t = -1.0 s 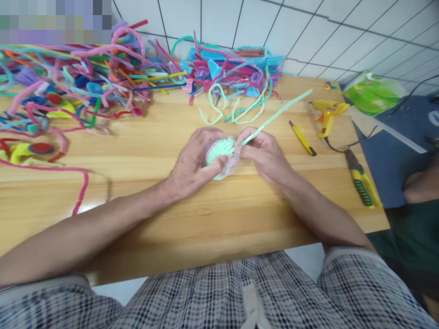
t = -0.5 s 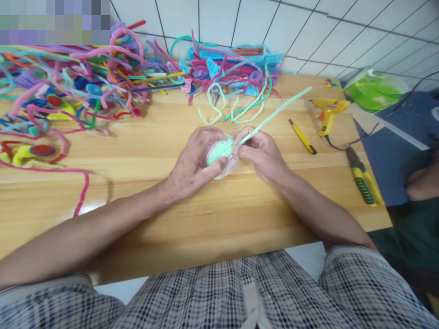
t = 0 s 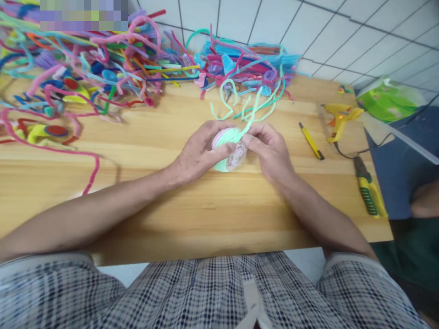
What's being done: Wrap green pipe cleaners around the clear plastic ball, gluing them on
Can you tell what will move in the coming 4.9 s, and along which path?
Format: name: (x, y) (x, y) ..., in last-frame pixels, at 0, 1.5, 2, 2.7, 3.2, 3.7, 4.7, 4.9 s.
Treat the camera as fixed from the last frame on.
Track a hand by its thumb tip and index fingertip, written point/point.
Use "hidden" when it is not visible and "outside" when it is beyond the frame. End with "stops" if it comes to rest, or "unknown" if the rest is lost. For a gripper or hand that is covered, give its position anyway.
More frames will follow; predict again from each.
clear plastic ball wrapped in green and pink pipe cleaners: (229, 149) (232, 149) (231, 151) (229, 148) (228, 147) (229, 148) (223, 141) (225, 141)
mint green pipe cleaner: (252, 114) (266, 112) (271, 108) (261, 98) (259, 92) (267, 68) (229, 61) (257, 76)
left hand: (234, 147)/(236, 129) (234, 154)/(234, 130) (234, 154)/(234, 129) (231, 151)/(227, 125) (231, 154)/(229, 127) (230, 154)/(226, 124) (220, 145)/(218, 118) (221, 146)/(219, 119)

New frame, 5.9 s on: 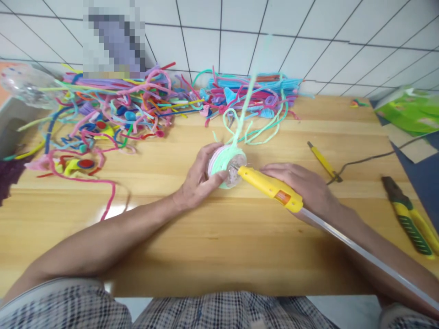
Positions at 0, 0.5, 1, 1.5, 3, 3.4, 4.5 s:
mint green pipe cleaner: (246, 104) (261, 108) (259, 98) stops
yellow hot glue gun: (273, 188) (270, 191) (270, 189) (268, 196) (267, 192) (266, 192) (275, 189)
right hand: (268, 190)/(254, 177) (271, 191)/(254, 178) (273, 190)/(258, 177) (271, 193)/(256, 182) (267, 194)/(256, 180) (267, 194)/(256, 179) (268, 192)/(260, 185)

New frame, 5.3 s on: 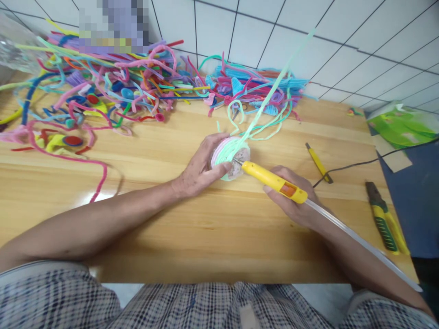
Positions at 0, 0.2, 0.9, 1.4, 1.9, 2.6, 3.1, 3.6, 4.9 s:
mint green pipe cleaner: (274, 89) (274, 89) (274, 88) (275, 88) (276, 88) (275, 87) (270, 94) (274, 94) (243, 146)
yellow hot glue gun: (276, 183) (276, 182) (276, 181) (276, 182) (276, 182) (274, 183) (350, 128) (340, 137) (340, 137)
right hand: (265, 186)/(268, 185) (265, 186)/(268, 186) (264, 186)/(267, 185) (264, 185)/(269, 186) (264, 186)/(270, 187) (264, 188)/(270, 189) (325, 138)/(325, 139) (333, 155)/(342, 155) (241, 176)/(234, 153)

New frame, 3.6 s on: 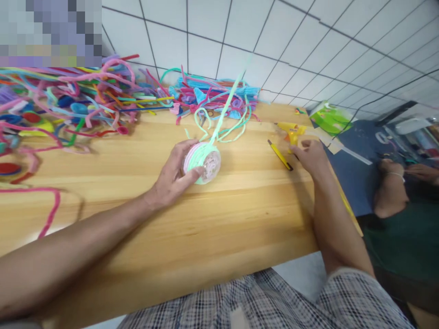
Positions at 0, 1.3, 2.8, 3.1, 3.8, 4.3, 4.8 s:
mint green pipe cleaner: (229, 101) (211, 149) (214, 150) (212, 150) (214, 150) stops
right hand: (290, 148)/(297, 146) (214, 177)/(203, 156) (209, 181)/(201, 163) (207, 185)/(203, 157) (207, 186)/(202, 161) (206, 189)/(200, 161) (208, 184)/(203, 159)

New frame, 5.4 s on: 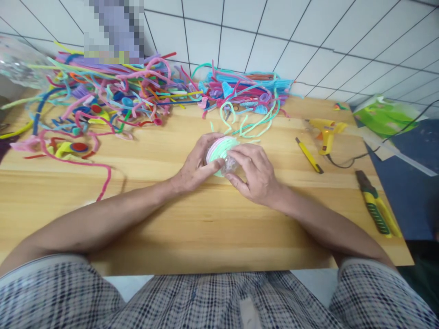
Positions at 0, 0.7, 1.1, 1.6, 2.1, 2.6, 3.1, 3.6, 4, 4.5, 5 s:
mint green pipe cleaner: (244, 142) (243, 143) (244, 142) (236, 140) (235, 139) (238, 151) (238, 154) (238, 156) (237, 152) (232, 146) (232, 146)
left hand: (223, 163)/(222, 137) (223, 159)/(222, 137) (223, 160)/(222, 138) (222, 160)/(217, 137) (221, 158)/(217, 136) (229, 169)/(228, 144) (229, 171)/(230, 145) (227, 168)/(230, 147) (227, 164)/(225, 143) (219, 156)/(222, 139) (220, 158)/(221, 139)
right hand: (226, 175)/(224, 152) (226, 174)/(222, 152) (227, 174)/(224, 152) (229, 179)/(228, 150) (231, 176)/(229, 147) (237, 162)/(236, 157) (238, 161)/(237, 160) (237, 162)/(236, 162) (234, 166)/(233, 157) (223, 176)/(228, 153) (223, 174)/(228, 152)

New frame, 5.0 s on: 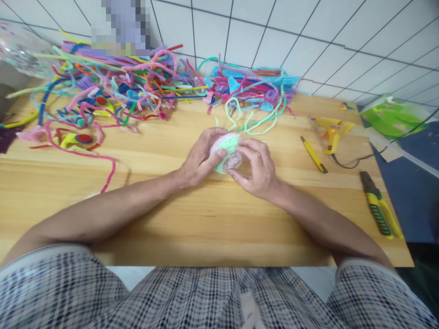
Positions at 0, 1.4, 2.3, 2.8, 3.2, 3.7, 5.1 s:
left hand: (225, 153)/(226, 135) (226, 159)/(228, 135) (226, 159)/(229, 135) (226, 165)/(229, 134) (226, 163)/(228, 135) (227, 163)/(229, 136) (227, 154)/(226, 138)

